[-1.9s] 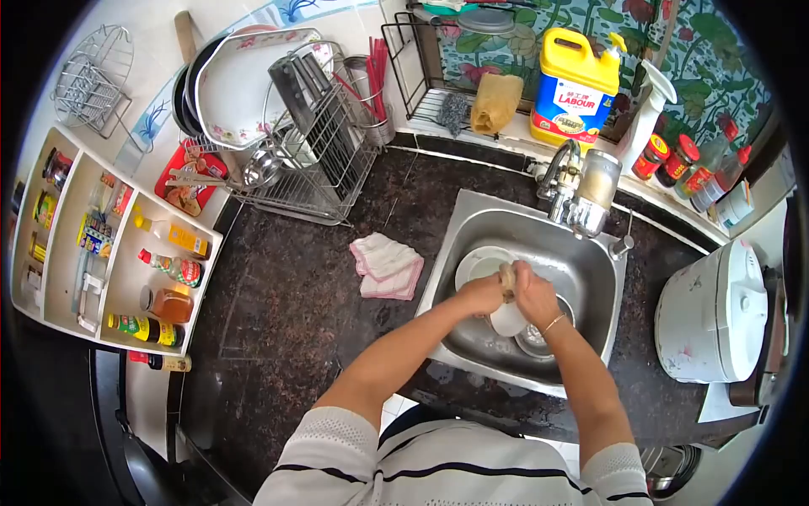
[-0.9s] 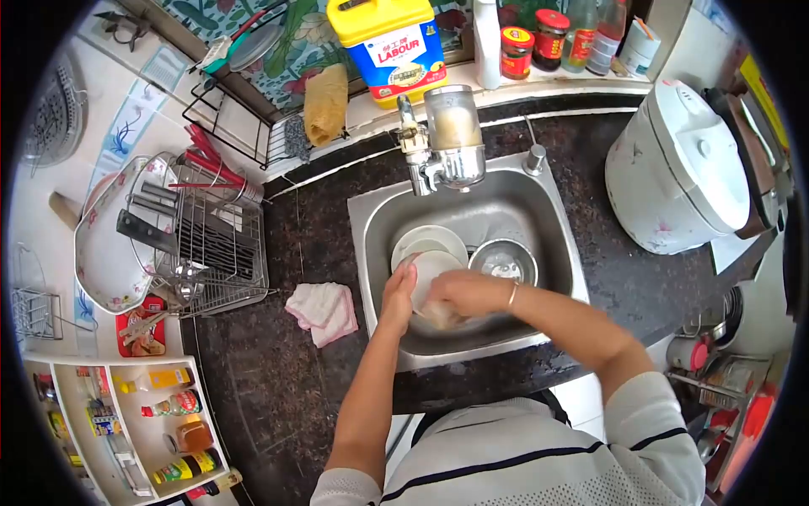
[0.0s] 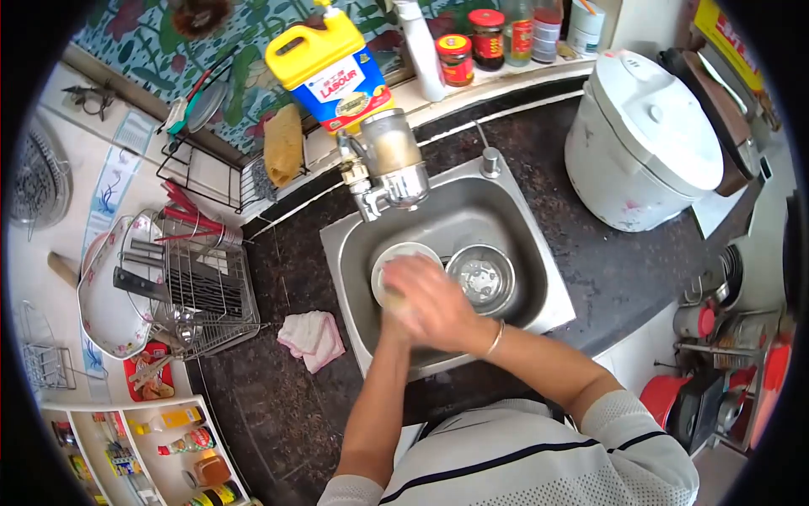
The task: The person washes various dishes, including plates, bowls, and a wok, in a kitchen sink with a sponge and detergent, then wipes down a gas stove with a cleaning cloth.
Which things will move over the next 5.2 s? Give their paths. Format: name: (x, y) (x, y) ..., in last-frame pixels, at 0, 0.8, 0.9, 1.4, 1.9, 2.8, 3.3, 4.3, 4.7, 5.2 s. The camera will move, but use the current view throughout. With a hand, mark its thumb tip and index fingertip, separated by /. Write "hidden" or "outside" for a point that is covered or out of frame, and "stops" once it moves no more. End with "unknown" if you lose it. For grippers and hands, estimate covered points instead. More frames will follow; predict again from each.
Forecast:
beige dishwashing sponge: (394, 301) (416, 291) (419, 290) (427, 287) (511, 296) (397, 262) (383, 272) (394, 262) (401, 301) (415, 310)
small white bowl with orange pattern: hidden hidden (423, 308) (412, 312) (476, 301) (468, 293) stops
pale green bowl: (398, 275) (398, 275) (398, 275) (398, 275) (398, 275) (398, 275) (410, 290) (410, 296) (410, 288) (401, 295)
left hand: (414, 282)/(413, 268) (402, 271)/(376, 267) (394, 268)/(395, 256) (427, 291)/(434, 278) (445, 292)/(442, 280) (393, 296)/(376, 291) (385, 294)/(376, 270) (386, 285)/(385, 277) (383, 278)/(389, 272) (375, 281)/(387, 273)
right hand: (398, 314)/(380, 287) (406, 299)/(394, 276) (410, 272)/(397, 264) (442, 291)/(428, 283) (501, 285)/(495, 288) (402, 267)/(403, 260) (393, 273)/(389, 268) (404, 268)/(401, 257) (409, 300)/(407, 296) (410, 297)/(408, 295)

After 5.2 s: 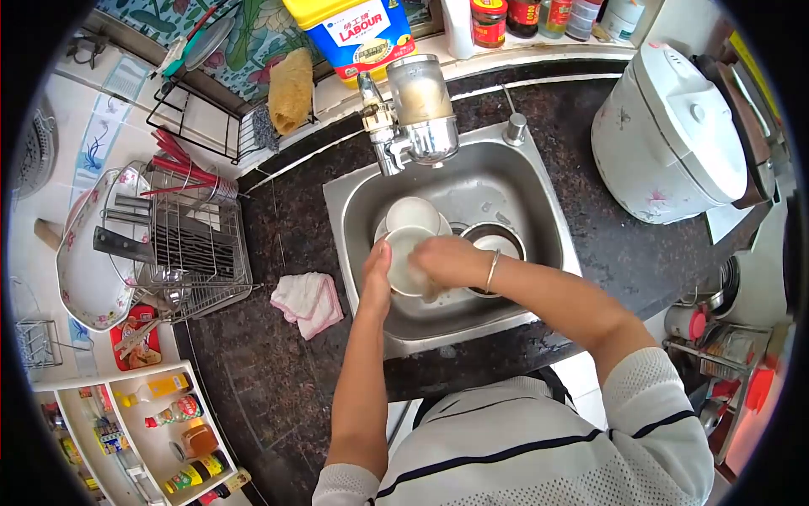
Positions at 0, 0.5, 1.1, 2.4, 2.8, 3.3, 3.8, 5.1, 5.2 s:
beige dishwashing sponge: (425, 278) (432, 280) (444, 283) (394, 246) (416, 228) (446, 241) (517, 265) (425, 231) (413, 226)
pale green bowl: (410, 261) (424, 277) (406, 260) (415, 271) (420, 274) (424, 271) (490, 280) (495, 260) (495, 260)
small white bowl with orange pattern: (412, 215) (412, 215) (412, 215) (412, 215) (412, 215) (412, 215) (412, 215) (413, 250) (419, 255)
left hand: (383, 244)/(396, 235) (396, 249)/(403, 237) (382, 252)/(383, 240) (395, 247)/(380, 229) (416, 247)/(407, 222) (442, 247)/(457, 227) (457, 267)/(464, 254) (398, 263)/(383, 235) (399, 267)/(391, 239)
right hand: (420, 263)/(418, 261) (423, 261)/(418, 259) (460, 282)/(441, 281) (406, 247)/(389, 234) (423, 241)/(412, 238) (461, 252)/(444, 237) (508, 266)/(499, 268) (427, 245)/(432, 227) (420, 233)/(423, 214)

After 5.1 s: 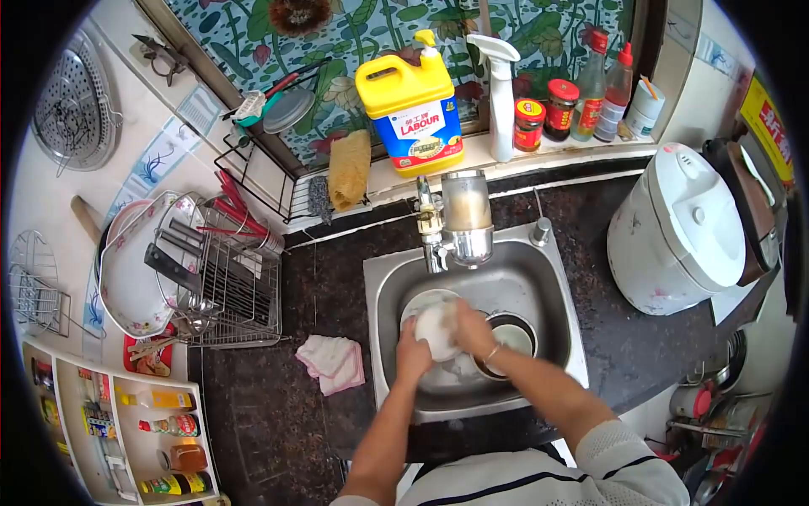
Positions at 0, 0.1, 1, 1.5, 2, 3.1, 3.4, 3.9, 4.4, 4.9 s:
beige dishwashing sponge: (450, 316) (441, 311) (445, 359) (435, 344) (432, 357) (432, 297) (445, 346) (443, 328) (487, 334) (505, 296)
small white bowl with orange pattern: (437, 331) (442, 336) (442, 337) (443, 364) (434, 334) (424, 338) (421, 328) (431, 354) (463, 367) (507, 355)
left hand: (423, 341)/(413, 315) (423, 345)/(419, 319) (425, 332)/(427, 325) (423, 336)/(432, 332) (424, 333)/(421, 320) (414, 315)/(436, 301) (433, 324)/(450, 310) (425, 334)/(443, 317) (464, 352)/(453, 333) (488, 347)/(485, 340)
right hand: (451, 329)/(457, 313) (446, 317)/(451, 301) (450, 360)/(442, 359) (448, 354)/(444, 353) (441, 337)/(434, 329) (442, 311)/(437, 313) (449, 361)/(448, 335) (456, 343)/(445, 323) (484, 351)/(473, 335) (516, 302)/(513, 295)

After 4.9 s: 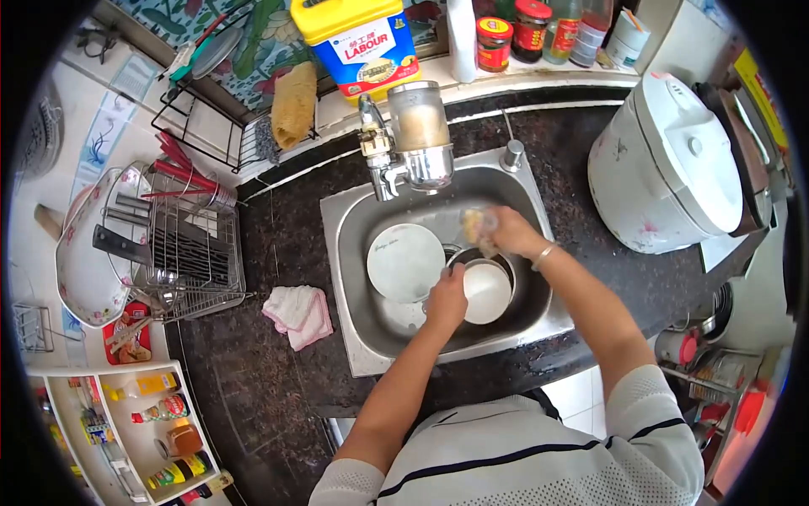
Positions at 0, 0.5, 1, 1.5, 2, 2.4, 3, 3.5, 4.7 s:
beige dishwashing sponge: (477, 228) (431, 216) (421, 251) (419, 276) (421, 243) (432, 243) (466, 248) (441, 228) (446, 264)
white plate with gray leaf print: (406, 263) (407, 263) (403, 255) (390, 267) (411, 264) (407, 264) (402, 264) (408, 286) (407, 273)
left hand: (461, 285)/(457, 277) (405, 292)/(407, 293) (378, 261)/(374, 258) (355, 268)/(365, 262) (366, 264)/(379, 256) (364, 263)/(371, 252) (378, 274)/(375, 267) (414, 301)/(412, 293) (401, 300)/(379, 290)
right hand: (489, 233)/(486, 226) (433, 219)/(436, 212) (432, 244)/(432, 236) (414, 287)/(407, 279) (425, 261)/(420, 251) (437, 262)/(433, 259) (468, 267)/(463, 258) (434, 244)/(427, 221) (434, 261)/(428, 256)

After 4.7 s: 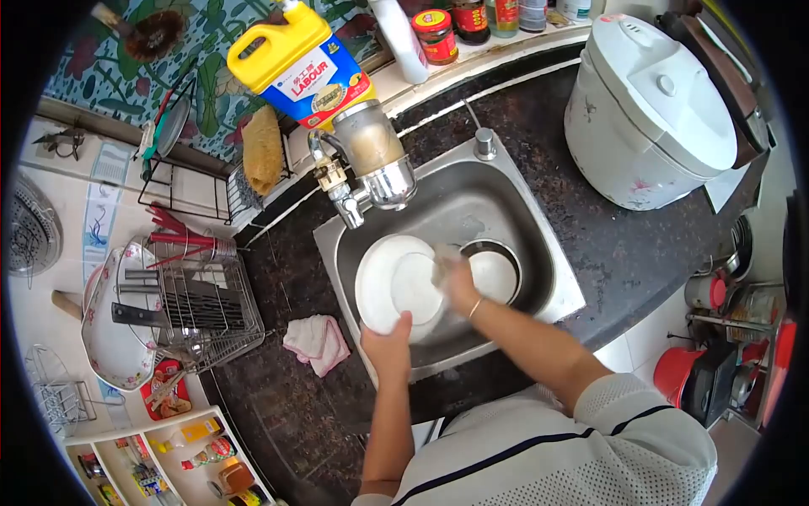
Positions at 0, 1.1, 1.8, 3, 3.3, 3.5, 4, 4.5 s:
beige dishwashing sponge: (444, 267) (407, 317) (427, 272) (469, 240) (436, 265) (417, 300) hidden hidden
white plate with gray leaf print: (401, 287) (400, 287) (385, 287) (426, 289) (431, 285) (404, 278) (413, 288) (428, 285)
left hand: (400, 314)/(378, 308) (387, 300)/(372, 295) (378, 299)/(361, 297) (392, 300)/(392, 291) (394, 294)/(402, 290) (369, 294)/(376, 291) (371, 307)/(381, 300) (385, 297)/(397, 294)
right hand: (431, 267)/(424, 263) (409, 326)/(397, 308) (415, 290)/(415, 266) (449, 260)/(453, 246) (427, 268)/(426, 247) (412, 299)/(406, 292) (401, 180)/(393, 152) (389, 186)/(382, 169)

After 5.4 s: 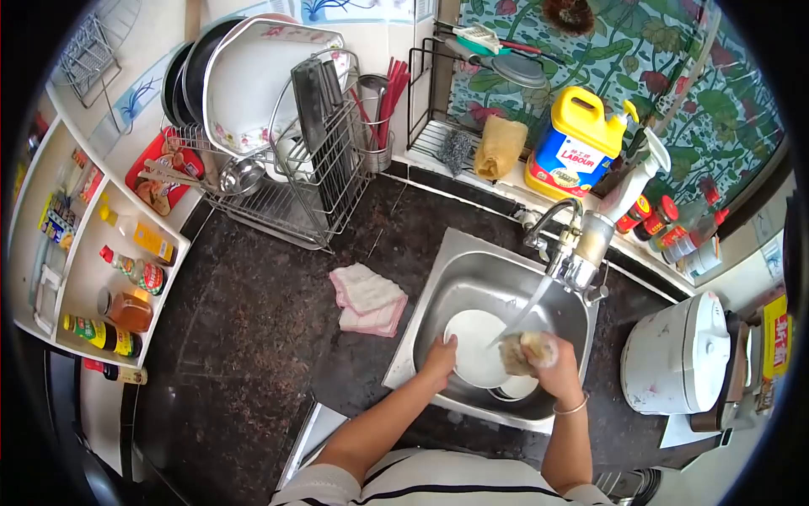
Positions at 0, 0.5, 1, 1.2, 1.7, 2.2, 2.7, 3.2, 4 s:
beige dishwashing sponge: (522, 352) (450, 147) (453, 150) (453, 150) (453, 150) (456, 116) (448, 132) stops
white plate with gray leaf print: (479, 348) (481, 351) (484, 340) (480, 334) (498, 333) (498, 341) (494, 329) (496, 332) (546, 339)
left hand: (452, 336)/(453, 335) (456, 341)/(456, 339) (458, 333)/(458, 332) (452, 330)/(453, 327) (461, 253)/(449, 237) (446, 133)/(440, 126) (462, 302)/(453, 288) (478, 328)/(475, 320) (542, 333)/(546, 331)
right hand: (531, 351)/(530, 343) (457, 137)/(458, 138) (478, 339)/(486, 311) (506, 328)/(516, 311) (526, 342)/(522, 338) (522, 354)/(518, 350) (518, 342)/(514, 337) (516, 348)/(513, 342) (549, 354)/(551, 336)

